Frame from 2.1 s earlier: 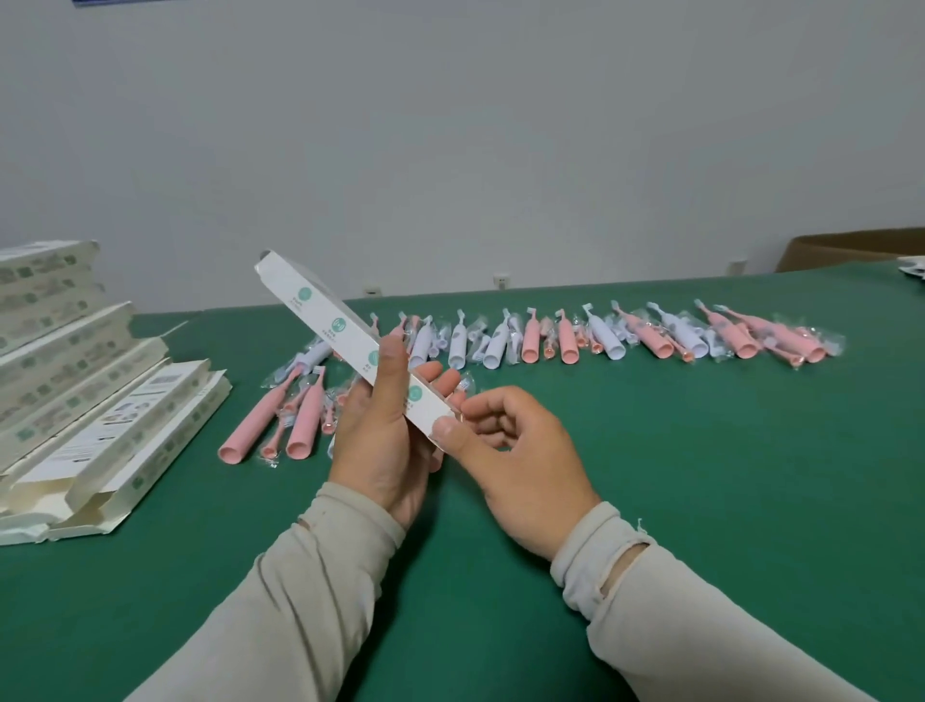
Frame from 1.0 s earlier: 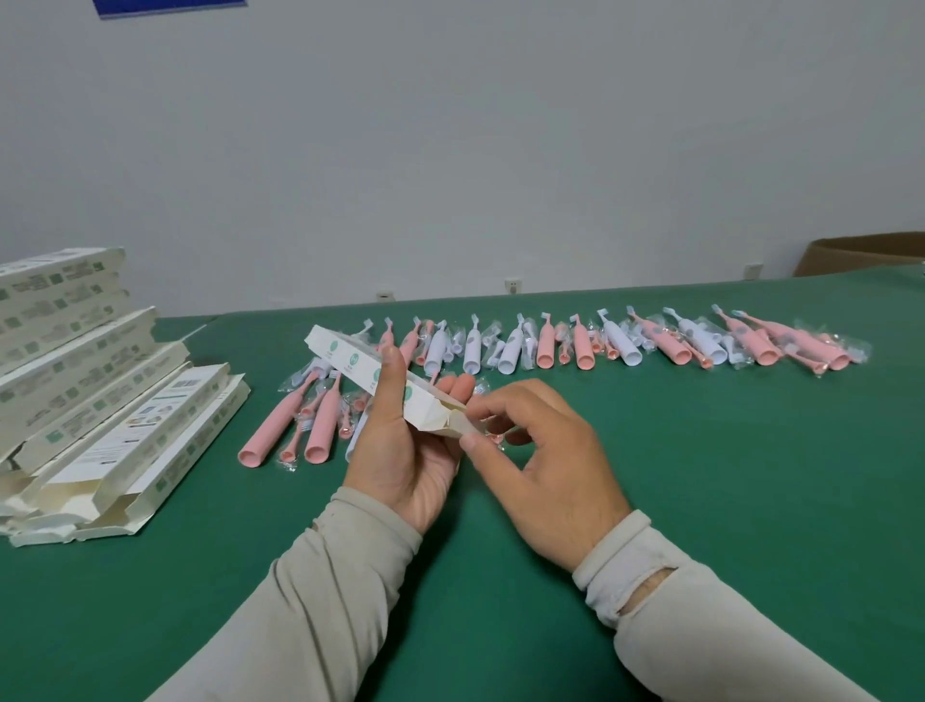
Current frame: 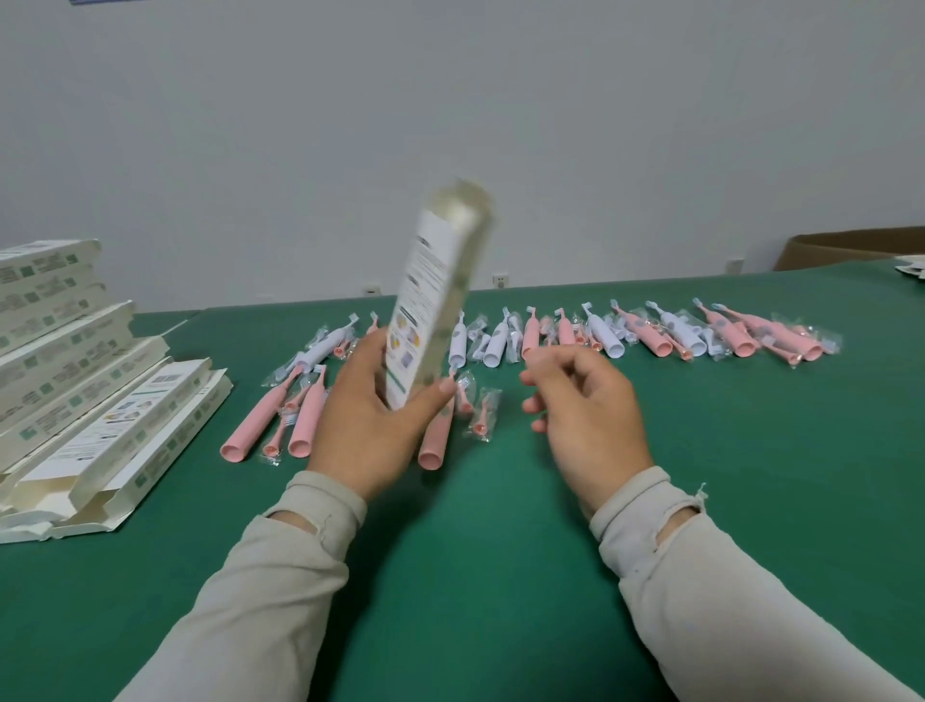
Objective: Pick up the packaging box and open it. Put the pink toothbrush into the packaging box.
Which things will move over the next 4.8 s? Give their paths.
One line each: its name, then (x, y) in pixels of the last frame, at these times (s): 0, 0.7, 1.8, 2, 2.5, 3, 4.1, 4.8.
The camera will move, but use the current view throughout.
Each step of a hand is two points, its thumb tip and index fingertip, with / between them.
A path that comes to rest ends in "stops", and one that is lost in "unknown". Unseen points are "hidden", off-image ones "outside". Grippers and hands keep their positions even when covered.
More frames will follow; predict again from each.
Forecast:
white toothbrush packaging box: (431, 301) (458, 382) (374, 332) (383, 336) (443, 376) (433, 381) (445, 381) (463, 389)
pink electric toothbrush: (437, 431) (437, 431) (430, 436) (449, 449) (534, 460) (574, 359) (552, 368) (545, 389)
left hand: (453, 378)/(419, 334) (459, 417)/(418, 371) (364, 371)/(315, 350) (372, 377)/(325, 352) (424, 416)/(384, 374) (396, 421)/(377, 364) (413, 422)/(395, 366) (423, 427)/(409, 364)
right hand: (529, 349)/(524, 361) (548, 365)/(551, 349) (456, 449)/(421, 436) (479, 450)/(440, 442) (559, 450)/(510, 436) (580, 382)/(562, 351) (619, 351)/(615, 353) (565, 386)/(556, 384)

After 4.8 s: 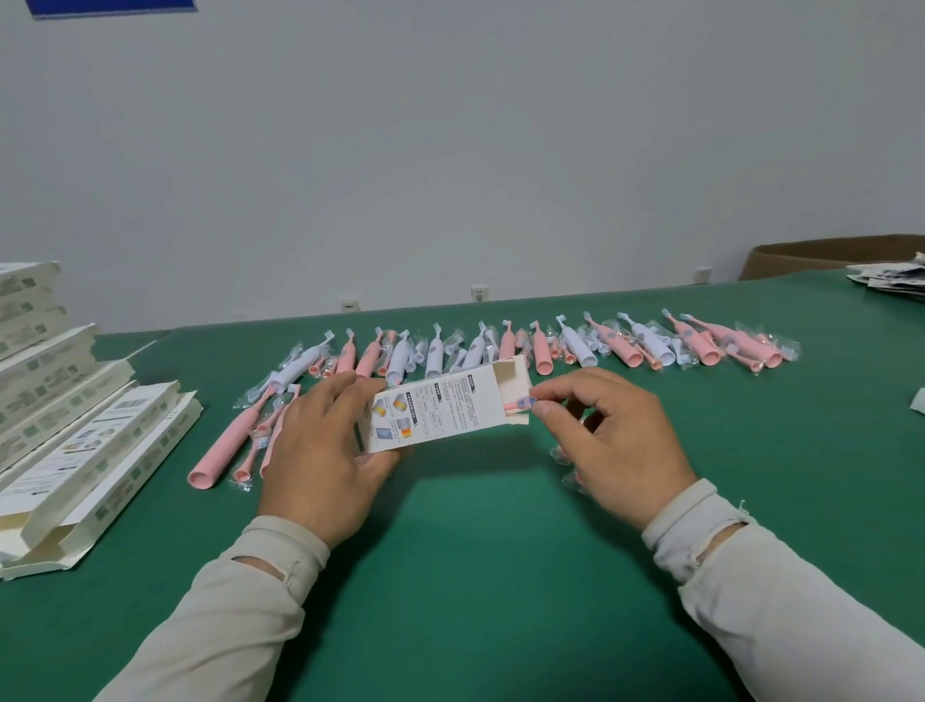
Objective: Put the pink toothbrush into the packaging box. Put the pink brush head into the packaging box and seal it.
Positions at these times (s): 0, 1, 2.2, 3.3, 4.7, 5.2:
white toothbrush packaging box: (438, 407) (442, 399) (449, 409) (451, 409) (473, 428) (466, 425)
wrapped pink brush head: (574, 482) (586, 471) (551, 416) hidden hidden hidden
left hand: (399, 447)/(383, 383) (395, 443)/(383, 384) (394, 451)/(384, 391) (395, 451)/(388, 395) (421, 463)/(412, 395) (413, 461)/(406, 396)
right hand: (536, 401)/(527, 400) (617, 462)/(575, 463) (554, 414)/(554, 425) (634, 387)/(618, 374) (546, 419)/(533, 408) (548, 447)/(523, 374)

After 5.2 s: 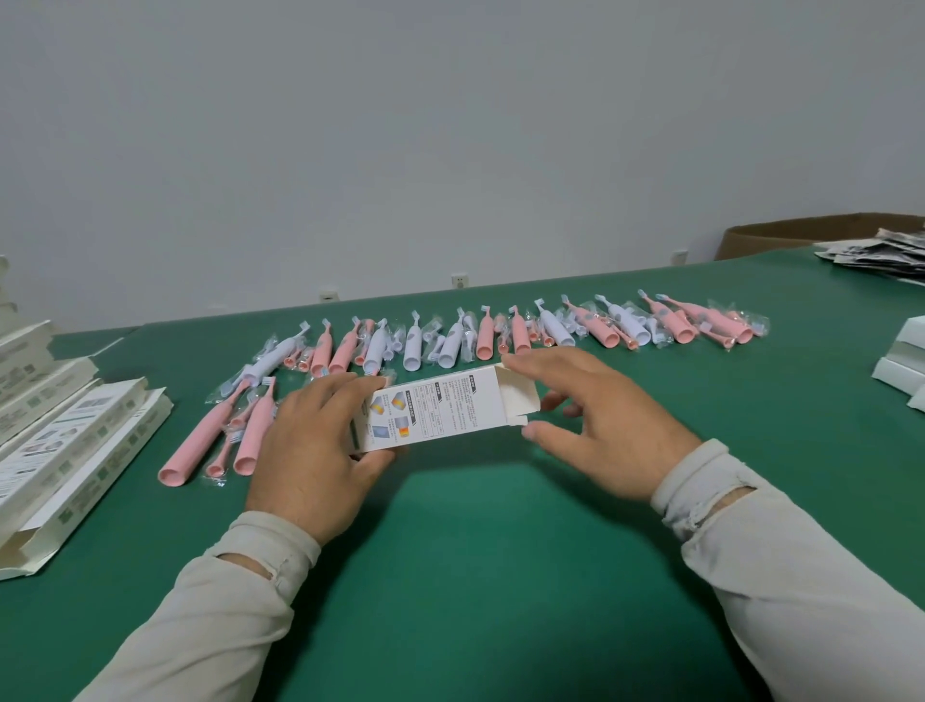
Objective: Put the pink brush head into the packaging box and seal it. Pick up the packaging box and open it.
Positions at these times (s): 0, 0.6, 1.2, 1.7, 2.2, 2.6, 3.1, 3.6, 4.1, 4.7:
white toothbrush packaging box: (438, 407) (435, 404) (432, 392) (577, 357) outside outside outside hidden hidden hidden
left hand: (390, 448)/(381, 383) (395, 448)/(383, 380) (394, 440)/(375, 367) (517, 463)/(492, 389) (486, 474)/(480, 444) (455, 467)/(449, 437) (498, 463)/(488, 452) (309, 467)/(303, 445) outside outside
right hand: (524, 428)/(497, 356) (500, 393)/(506, 357) (497, 394)/(491, 371) (493, 407)/(492, 397) outside outside (720, 324)/(739, 312) (432, 454)/(429, 459) (407, 472)/(408, 480) (409, 468)/(411, 478)

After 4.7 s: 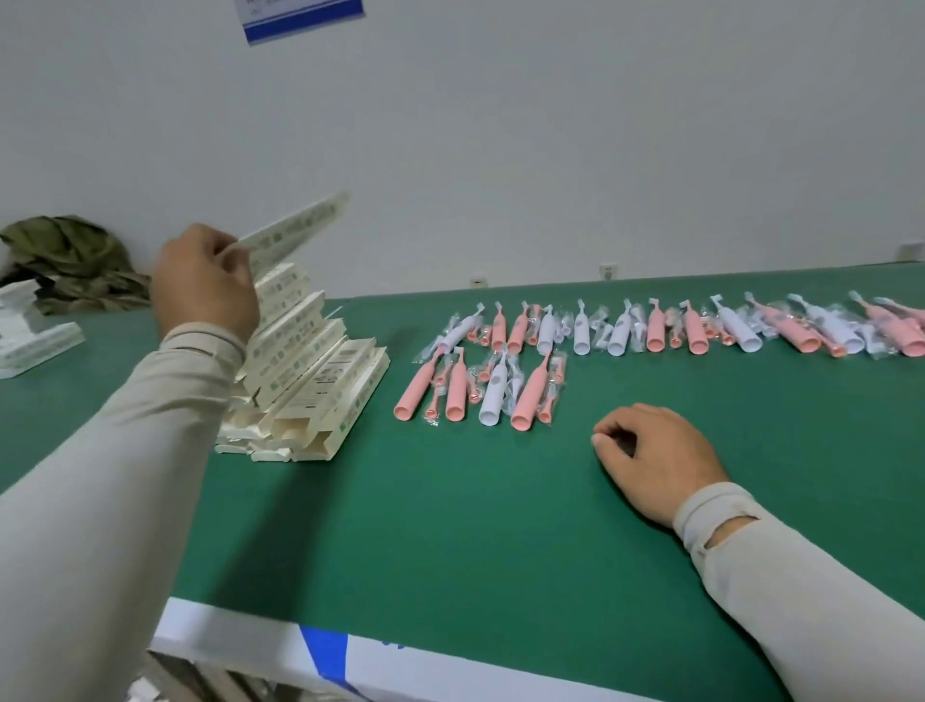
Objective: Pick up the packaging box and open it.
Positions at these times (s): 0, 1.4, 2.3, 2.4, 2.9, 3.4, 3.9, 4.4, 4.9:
white Wisdent packaging box: (275, 239) (538, 366) (553, 360) (557, 359) (563, 353) (578, 351) (665, 363) (615, 379) (592, 398)
left hand: (233, 248)/(233, 250) (505, 330)/(543, 328) (556, 330)/(581, 339) (559, 331)/(579, 332) (568, 334)/(584, 338) (592, 341)/(600, 346) (584, 412)/(580, 356) (637, 406)/(609, 347) (611, 422)/(596, 354)
right hand: (594, 436)/(595, 444) (591, 414)/(608, 413) (601, 420)/(608, 393) (606, 410)/(607, 394) (609, 396)/(605, 384) (616, 398)/(633, 401) (783, 316)/(731, 329) (679, 368)/(687, 339) (660, 388)/(629, 339)

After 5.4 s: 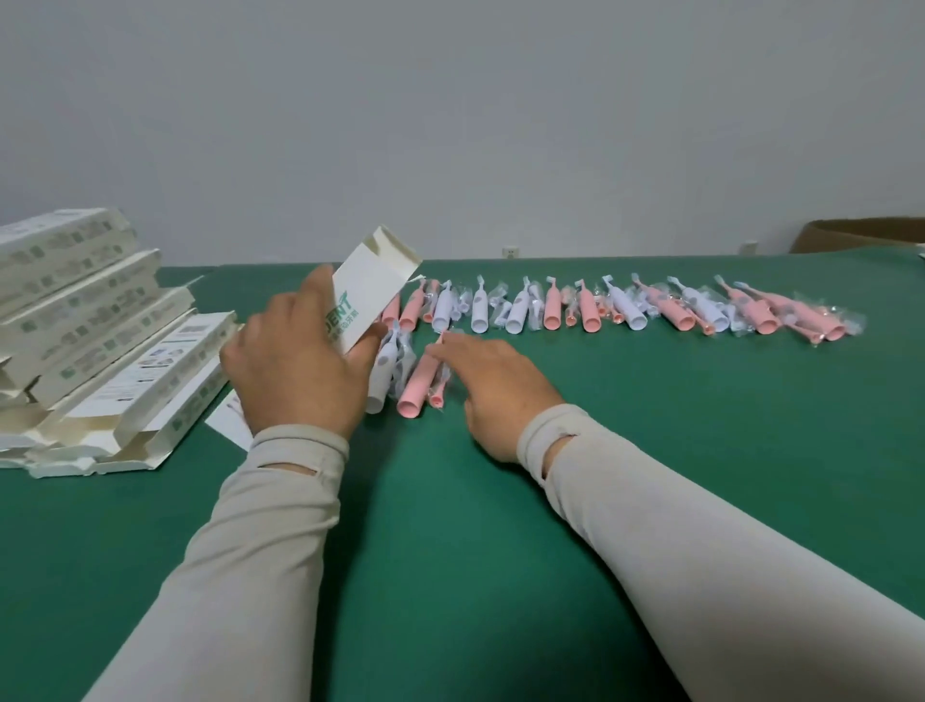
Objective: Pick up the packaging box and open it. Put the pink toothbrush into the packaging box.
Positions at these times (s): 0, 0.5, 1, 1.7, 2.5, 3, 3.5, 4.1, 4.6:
white Wisdent packaging box: (335, 326) (336, 327) (460, 377) (463, 383) (460, 382) (441, 375) (452, 372) (467, 385) (438, 369)
pink electric toothbrush: (421, 381) (435, 401) (591, 403) (596, 405) (596, 406) (610, 347) (609, 360) (597, 390) (571, 361)
wrapped pink brush head: (439, 386) (513, 398) (620, 416) (665, 429) stops
left hand: (377, 327)/(330, 282) (381, 329)/(333, 289) (509, 395)/(480, 328) (513, 407)/(485, 335) (503, 405)/(483, 348) (484, 393)/(464, 342) (493, 397)/(476, 339) (517, 412)/(504, 350) (486, 385)/(463, 334)
right hand: (481, 396)/(428, 346) (458, 402)/(422, 386) (613, 406)/(575, 384) (631, 403)/(573, 372) (609, 402)/(583, 399) (619, 359)/(596, 331) (616, 367)/(590, 339) (574, 389)/(567, 378) (634, 374)/(621, 353)

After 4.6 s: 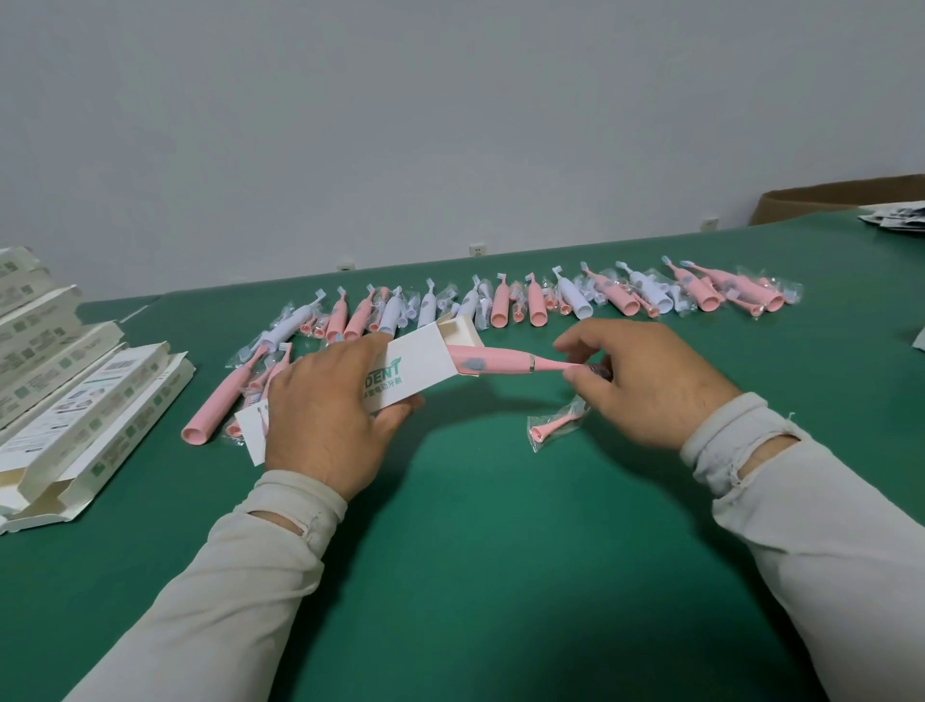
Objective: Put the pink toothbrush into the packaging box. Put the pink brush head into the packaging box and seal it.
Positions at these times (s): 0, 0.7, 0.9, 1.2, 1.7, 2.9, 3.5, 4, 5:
white Wisdent packaging box: (364, 384) (391, 389) (391, 388) (397, 388) (464, 360) (429, 348) (455, 369) (462, 379) (455, 366)
wrapped pink brush head: (556, 426) (556, 426) (556, 426) (556, 426) (556, 426) (554, 384) (547, 344) hidden hidden
wrapped pink brush head: (662, 381) (662, 381) (662, 381) (662, 381) (662, 381) hidden hidden hidden (629, 392)
left hand: (416, 394)/(388, 344) (441, 411)/(417, 350) (438, 410)/(414, 347) (449, 410)/(424, 346) (421, 412)/(391, 348) (380, 395)/(361, 351) (391, 408)/(382, 345) (412, 411)/(403, 346) (398, 408)/(386, 355)
right hand: (563, 368)/(550, 348) (512, 371)/(502, 367) (523, 364)/(513, 362) (494, 384)/(484, 388) (523, 367)/(527, 355) (558, 386)/(566, 395) (564, 343)/(563, 355) (543, 351)/(539, 353) (657, 397)/(642, 392)

